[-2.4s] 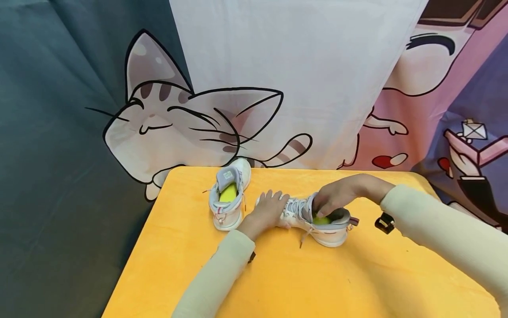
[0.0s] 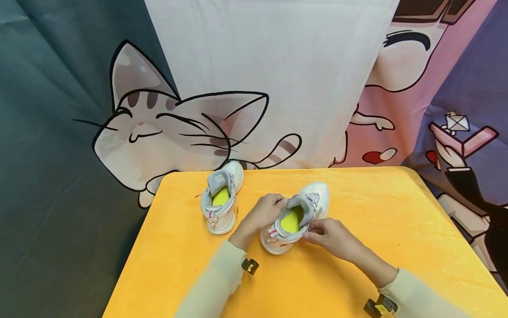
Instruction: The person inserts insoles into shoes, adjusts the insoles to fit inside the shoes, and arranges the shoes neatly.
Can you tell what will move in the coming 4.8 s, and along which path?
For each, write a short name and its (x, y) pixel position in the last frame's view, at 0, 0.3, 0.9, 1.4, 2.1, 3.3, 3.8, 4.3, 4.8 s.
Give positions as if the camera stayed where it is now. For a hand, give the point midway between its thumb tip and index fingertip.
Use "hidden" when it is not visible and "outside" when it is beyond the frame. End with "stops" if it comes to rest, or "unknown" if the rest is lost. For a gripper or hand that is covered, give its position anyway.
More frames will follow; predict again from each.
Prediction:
white and peach sneaker: (295, 219) (295, 221) (296, 218) (294, 218) (288, 226) (281, 228) (283, 229) (290, 219) (295, 217)
left hand: (288, 205) (287, 204) (286, 200) (273, 195) (270, 205) (271, 204) (270, 204) (270, 204) (276, 204)
right hand: (302, 238) (298, 240) (295, 236) (296, 228) (289, 232) (288, 232) (280, 229) (296, 225) (301, 236)

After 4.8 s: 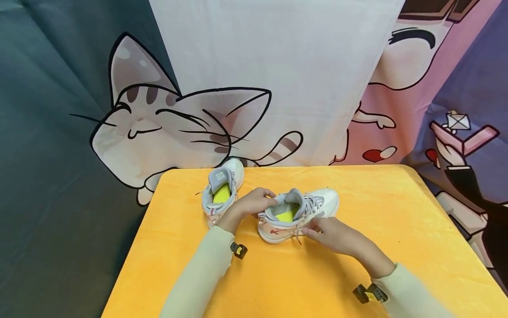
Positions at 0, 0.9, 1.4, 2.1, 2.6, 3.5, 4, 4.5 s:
white and peach sneaker: (298, 215) (299, 212) (295, 210) (297, 198) (296, 194) stops
neon yellow insole: (286, 215) (295, 211) (295, 209) (298, 198) (298, 193) stops
left hand: (278, 202) (285, 212) (282, 210) (290, 196) (290, 192) (256, 194) (205, 185) (206, 192)
right hand: (304, 234) (307, 223) (307, 214) (307, 197) (305, 192) (308, 187) (260, 191) (240, 193)

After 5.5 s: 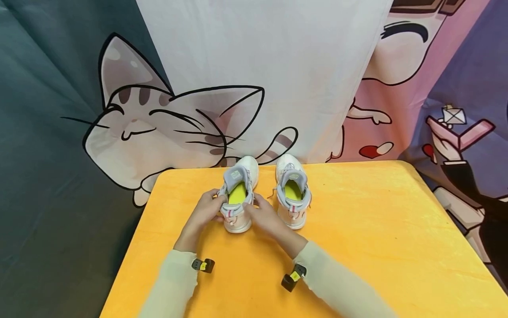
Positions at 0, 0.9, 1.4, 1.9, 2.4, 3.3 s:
white and peach sneaker: (239, 194) (257, 193) (257, 193) (259, 193) stops
left hand: (225, 198) (243, 194) (244, 194) (246, 194) (249, 193) (250, 193)
right hand: (246, 197) (266, 197) (279, 217) (316, 189) (304, 192) (305, 192)

